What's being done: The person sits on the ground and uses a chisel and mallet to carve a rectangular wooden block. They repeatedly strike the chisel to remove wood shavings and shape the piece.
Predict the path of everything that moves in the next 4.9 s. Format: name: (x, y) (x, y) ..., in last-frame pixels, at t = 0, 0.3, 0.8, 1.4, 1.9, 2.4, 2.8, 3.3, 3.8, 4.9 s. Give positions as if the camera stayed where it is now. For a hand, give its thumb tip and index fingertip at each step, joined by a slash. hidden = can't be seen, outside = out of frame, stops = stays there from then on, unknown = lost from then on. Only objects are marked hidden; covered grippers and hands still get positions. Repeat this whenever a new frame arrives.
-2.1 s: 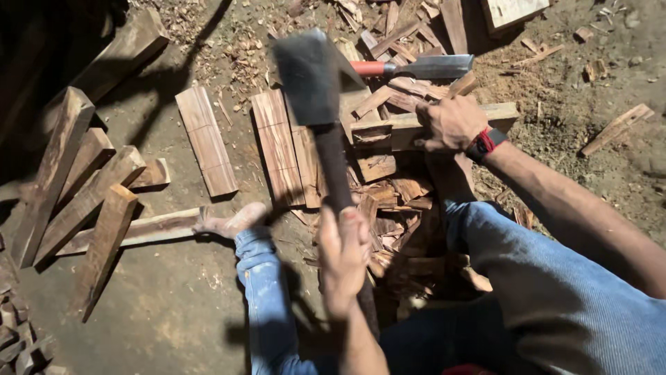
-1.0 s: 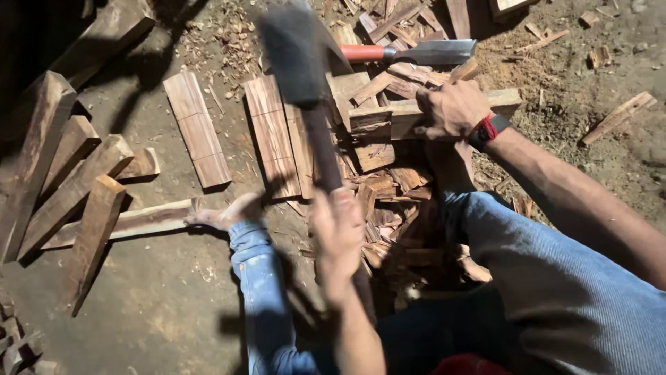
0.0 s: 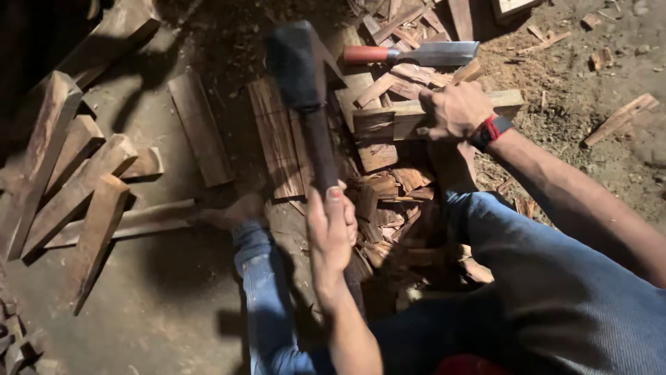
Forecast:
steel adze with dark wooden handle: (314, 125) (337, 139) (338, 149) (338, 134) (340, 143) (358, 152) (312, 130) (308, 124) (354, 175) (352, 131)
left hand: (336, 194)/(345, 195) (349, 186)/(354, 191) (348, 188)/(356, 194) (359, 186)/(369, 188) (358, 184)/(368, 189) (371, 184)/(378, 190) (349, 193)/(363, 194) (345, 194)/(356, 194) (372, 214)/(379, 218) (373, 188)/(382, 193)
right hand: (423, 132)/(433, 99) (423, 122)/(422, 99) (419, 133)/(423, 95) (430, 118)/(414, 91) (420, 132)/(421, 92) (417, 135)/(419, 92) (424, 131)/(426, 91) (422, 136)/(428, 95) (428, 110)/(443, 105) (425, 135)/(432, 97)

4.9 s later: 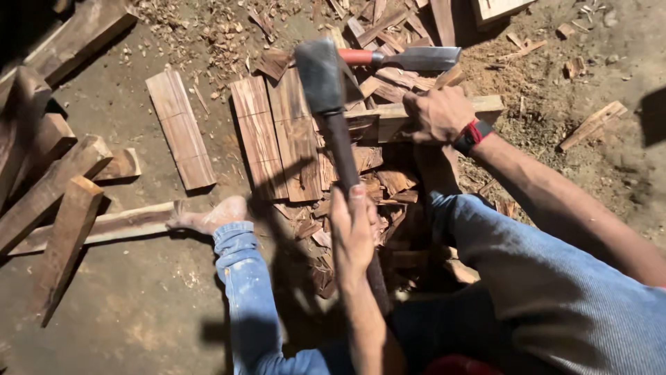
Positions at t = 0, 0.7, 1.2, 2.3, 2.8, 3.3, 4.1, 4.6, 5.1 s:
steel adze with dark wooden handle: (337, 133) (344, 136) (330, 133) (352, 144) (339, 139) (337, 136) (320, 139) (336, 135) (334, 132)
left hand: (359, 191)/(368, 196) (363, 191)/(372, 196) (358, 189)/(366, 194) (363, 188)/(372, 193) (356, 190)/(365, 196) (357, 189)/(364, 195) (337, 194)/(343, 197) (346, 192)/(350, 197) (344, 193)/(347, 198)

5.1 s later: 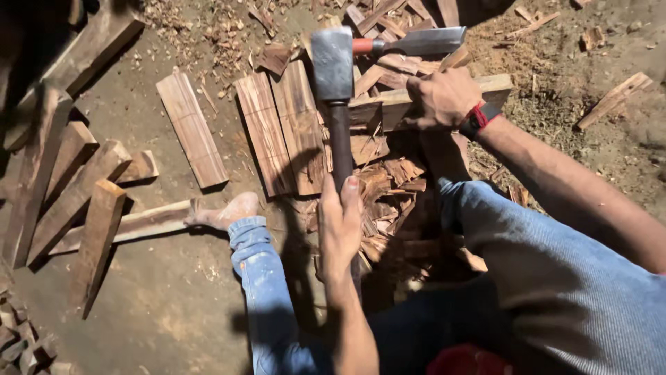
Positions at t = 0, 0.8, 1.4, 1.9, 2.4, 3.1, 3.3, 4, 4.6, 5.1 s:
steel adze with dark wooden handle: (339, 123) (354, 131) (343, 144) (365, 231) (374, 231) (384, 223) stops
wide chisel with orange handle: (396, 44) (396, 44) (396, 44) (396, 44) (396, 44) (396, 44) (396, 33) (324, 103) (338, 101) (341, 103)
left hand: (352, 184)/(355, 189) (359, 181)/(355, 184) (348, 189)/(344, 185) (363, 276)/(350, 266) (382, 273)/(372, 263) (395, 261)/(385, 253) (402, 248)/(400, 238) (403, 241)/(402, 225) (401, 240)/(401, 223) (401, 236)/(399, 226)
right hand: (413, 126)/(419, 86) (415, 127)/(414, 83) (408, 123)/(414, 87) (414, 96)/(381, 80) (398, 69)/(389, 59) (410, 85)/(387, 55) (385, 18)/outside (344, 106)/(330, 84) (336, 115)/(342, 81) (344, 109)/(344, 90)

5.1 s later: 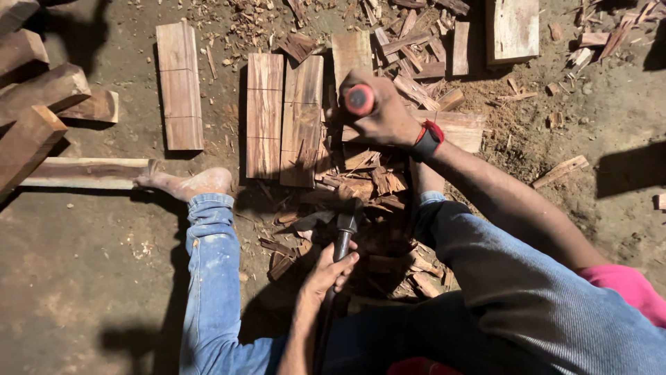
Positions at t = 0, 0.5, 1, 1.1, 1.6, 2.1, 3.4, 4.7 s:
steel adze with dark wooden handle: (342, 242) (289, 234) (301, 207) (299, 206) (309, 167) (294, 159) (359, 242) (365, 240)
wide chisel with orange handle: (360, 104) (371, 133) (387, 73) (369, 96) (378, 106) (372, 94) (455, 96) (440, 95)
notched rectangular wooden block: (413, 129) (413, 129) (413, 129) (413, 129) (413, 129) (413, 129) (413, 129) (415, 116)
left hand: (357, 256)/(354, 247) (336, 253)/(307, 248) (336, 229)/(316, 228) (335, 233)/(315, 229) (344, 198)/(316, 186) (338, 202)/(307, 184) (264, 143)/(236, 123) (376, 262)/(351, 235)
right hand: (344, 119)/(348, 102) (365, 150)/(356, 123) (356, 78)/(370, 75) (346, 99)/(364, 96) (357, 115)/(363, 96) (358, 102)/(368, 97) (403, 97)/(407, 83) (439, 103)/(396, 89)

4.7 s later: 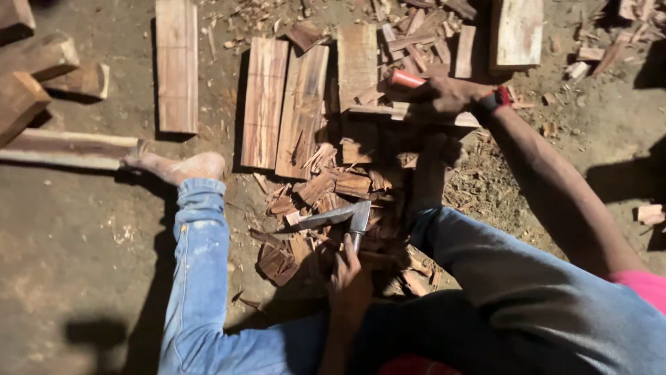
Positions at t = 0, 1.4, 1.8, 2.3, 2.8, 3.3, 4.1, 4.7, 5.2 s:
steel adze with dark wooden handle: (355, 237) (325, 125) (325, 113) (323, 109) (315, 100) (325, 109) (317, 100) (340, 126) (320, 100)
notched rectangular wooden block: (414, 117) (415, 137) stops
left hand: (365, 261)/(341, 232) (327, 197)/(335, 200) (325, 180)/(334, 185) (323, 184)/(334, 186) (319, 183)/(329, 184) (324, 179)/(333, 183) (323, 183)/(332, 185) (333, 184)/(339, 189) (320, 182)/(329, 185)
right hand: (435, 107)/(395, 90) (400, 135)/(391, 111) (392, 144)/(393, 112) (395, 139)/(393, 109) (394, 138)/(388, 109) (395, 148)/(393, 110) (387, 159)/(396, 113) (401, 137)/(395, 113) (388, 159)/(399, 120)

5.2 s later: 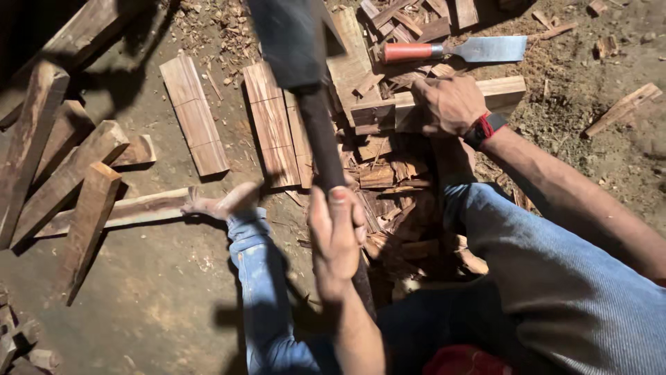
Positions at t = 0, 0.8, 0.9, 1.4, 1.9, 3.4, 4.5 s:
steel adze with dark wooden handle: (314, 110) (310, 126) (333, 129) (319, 124) (338, 151) (315, 119) (306, 111)
left hand: (340, 188)/(354, 185) (339, 196)/(350, 189) (354, 189)/(361, 185) (347, 191)/(356, 188) (353, 194)/(361, 193) stops
right hand: (422, 127)/(423, 81) (433, 97)/(409, 81) (428, 97)/(407, 79) (427, 101)/(411, 81) (427, 89)/(412, 75) (425, 130)/(420, 74) (424, 129)/(422, 74)

